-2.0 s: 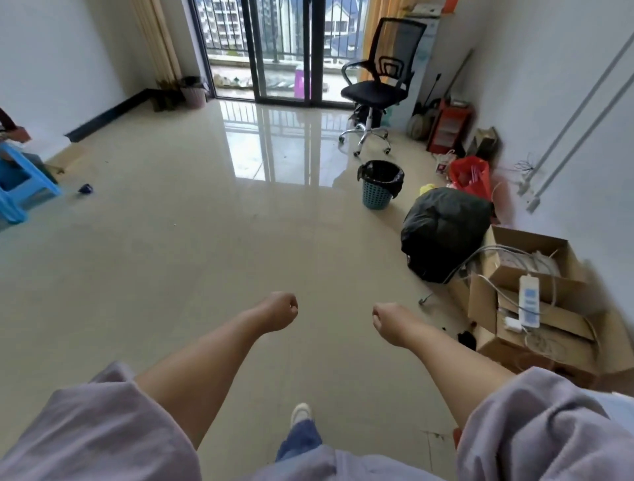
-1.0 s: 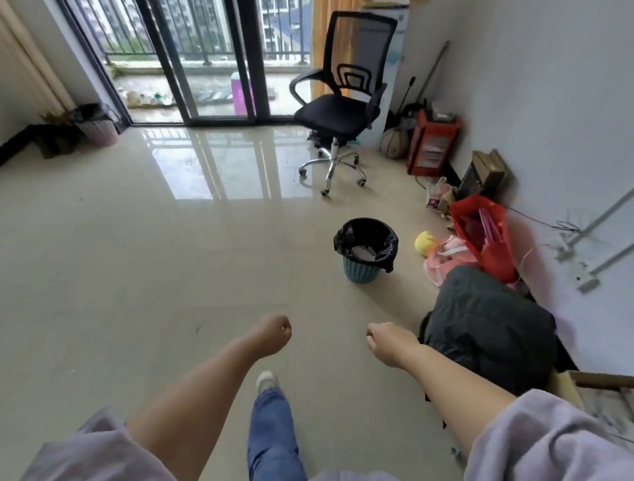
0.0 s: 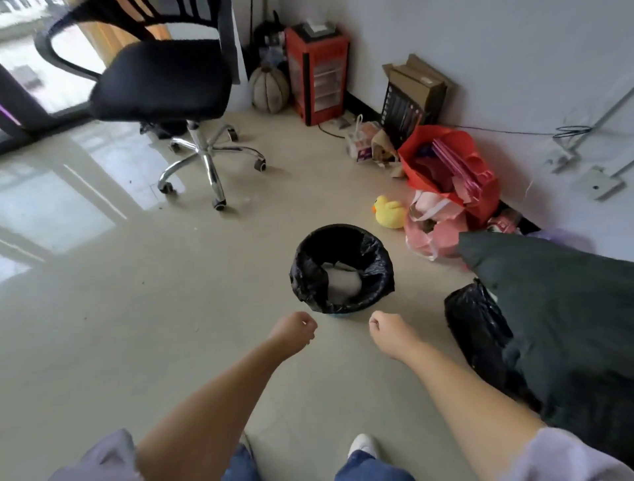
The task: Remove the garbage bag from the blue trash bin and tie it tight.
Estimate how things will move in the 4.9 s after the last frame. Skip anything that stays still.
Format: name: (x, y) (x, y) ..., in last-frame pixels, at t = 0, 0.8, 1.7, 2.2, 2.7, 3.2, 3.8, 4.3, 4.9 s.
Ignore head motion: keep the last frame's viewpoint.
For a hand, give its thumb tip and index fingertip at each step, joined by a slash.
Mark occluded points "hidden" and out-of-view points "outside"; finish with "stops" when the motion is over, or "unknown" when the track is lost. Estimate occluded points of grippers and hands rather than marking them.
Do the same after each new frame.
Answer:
black garbage bag: (342, 269) (342, 269) (307, 267) (307, 288) (312, 287) (314, 300) (311, 301) (313, 305) (315, 305)
left hand: (309, 324)/(316, 331) (306, 281)/(310, 288) (256, 260)/(262, 257) (298, 274)/(301, 276) (279, 255)/(284, 259) (305, 278)/(305, 274) (302, 259)/(306, 262) (325, 276)/(327, 281) (319, 272)/(331, 271)
right hand: (377, 322)/(375, 333) (383, 287)/(382, 287) (355, 275)/(347, 269) (296, 295)/(302, 272) (311, 303)/(307, 309) (313, 283)/(303, 260) (311, 300)/(303, 300) (327, 284)/(319, 277) (335, 284)/(330, 277)

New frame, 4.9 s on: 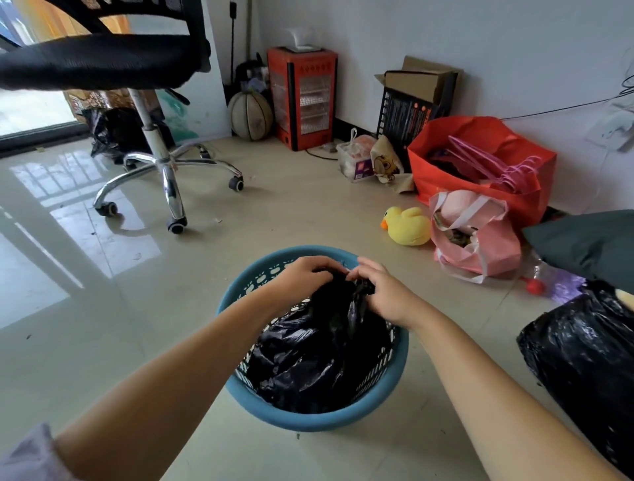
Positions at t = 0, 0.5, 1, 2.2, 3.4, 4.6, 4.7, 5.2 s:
black garbage bag: (319, 347) (305, 327) (324, 183) (373, 377) (393, 388) (351, 373) (355, 374) (361, 383)
blue plastic mesh trash bin: (313, 352) (311, 348) (260, 289) (255, 265) stops
left hand: (325, 279)/(346, 275) (239, 307)/(232, 285) (203, 298)/(201, 288) (211, 320)/(229, 323) (276, 271)/(305, 258) (374, 280)/(368, 232) (369, 311)/(362, 258) (343, 319)/(347, 329)
right hand: (355, 299)/(345, 286) (330, 269)/(319, 263) (401, 155)/(404, 122) (373, 322)/(369, 311) (452, 333)/(445, 335) (352, 271)/(344, 290) (371, 252)/(352, 279) (374, 314)/(370, 315)

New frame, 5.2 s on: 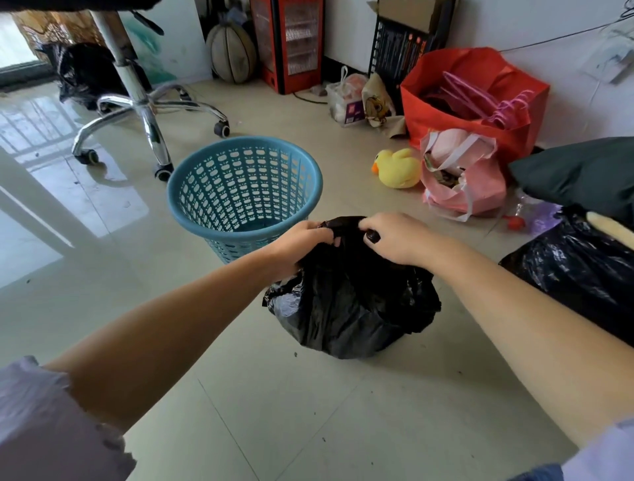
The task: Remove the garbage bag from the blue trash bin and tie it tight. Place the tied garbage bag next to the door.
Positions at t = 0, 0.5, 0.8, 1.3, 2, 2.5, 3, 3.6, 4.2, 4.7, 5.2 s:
black garbage bag: (352, 296) (341, 314) (334, 309) (330, 319) (330, 323) (344, 323) (341, 332) (387, 270) hidden hidden hidden
left hand: (335, 240)/(339, 247) (342, 242)/(342, 258) (287, 279)/(288, 294) (229, 308)/(220, 312) (336, 251)/(345, 211) (330, 257)/(334, 266) (343, 292)/(331, 289) (390, 206)/(359, 225) unknown
right hand: (364, 235)/(361, 239) (348, 270)/(330, 227) (378, 230)/(371, 242) (426, 299)/(431, 312) (331, 236)/(321, 255) (348, 256)/(356, 265) (357, 289)/(364, 287) (436, 206)/(436, 217) unknown

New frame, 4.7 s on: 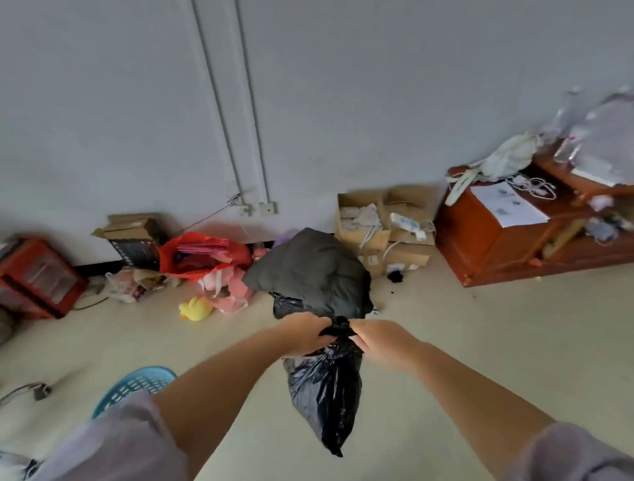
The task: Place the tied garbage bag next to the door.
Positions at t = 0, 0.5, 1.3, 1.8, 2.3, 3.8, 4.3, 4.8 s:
black garbage bag: (325, 387) outside outside outside outside outside outside outside
left hand: (334, 335)/(323, 333) outside outside outside outside outside outside outside
right hand: (351, 331)/(358, 333) outside outside outside outside outside outside outside

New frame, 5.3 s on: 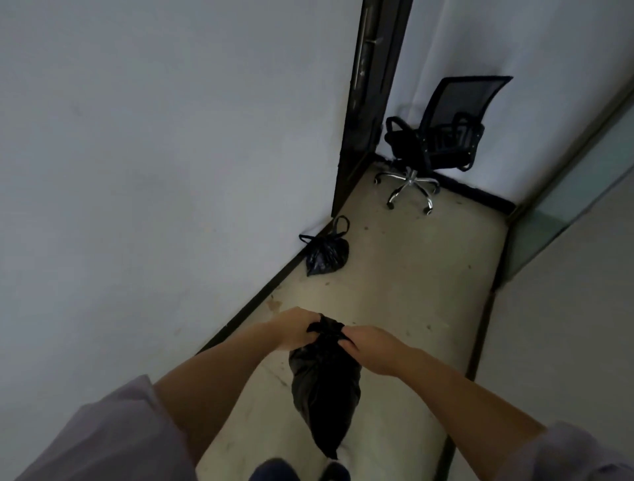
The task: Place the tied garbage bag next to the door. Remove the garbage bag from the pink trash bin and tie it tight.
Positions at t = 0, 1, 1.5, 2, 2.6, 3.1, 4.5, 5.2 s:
black garbage bag: (326, 387) (309, 252) (296, 276) (296, 280) (296, 280) (296, 280) hidden hidden
left hand: (315, 332)/(315, 331) (288, 209)/(291, 204) (264, 210)/(263, 209) (266, 208)/(265, 207) (278, 200)/(278, 203) (223, 230)/(224, 235) outside unknown
right hand: (340, 337)/(347, 341) (304, 226)/(308, 233) (297, 257)/(301, 262) (301, 257)/(303, 254) (305, 195)/(309, 199) (253, 213)/(252, 216) outside unknown

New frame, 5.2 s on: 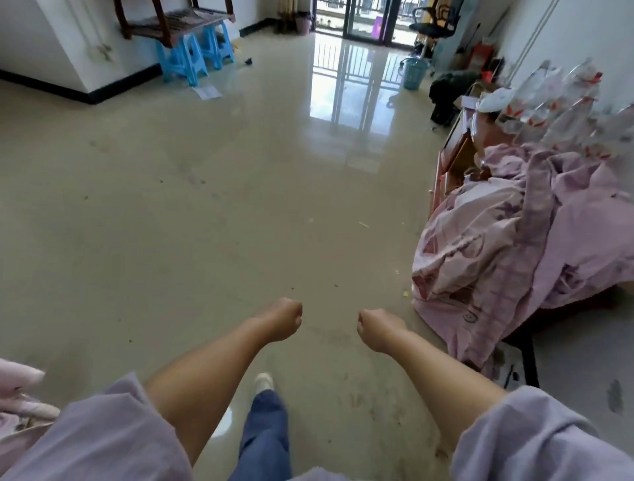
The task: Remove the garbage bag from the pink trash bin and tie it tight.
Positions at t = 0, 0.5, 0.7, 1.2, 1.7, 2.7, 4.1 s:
left hand: (294, 313)/(296, 315) (271, 182)/(271, 189) (292, 155)/(292, 162) (315, 106)/(314, 113) (324, 70)/(323, 77) (315, 31)/(315, 36) (310, 1)/(310, 5)
right hand: (360, 320)/(363, 322) (319, 191)/(320, 195) (331, 165)/(331, 168) (348, 113)/(350, 115) (350, 79)/(352, 77) (338, 38)/(339, 42) (324, 4)/(324, 8)

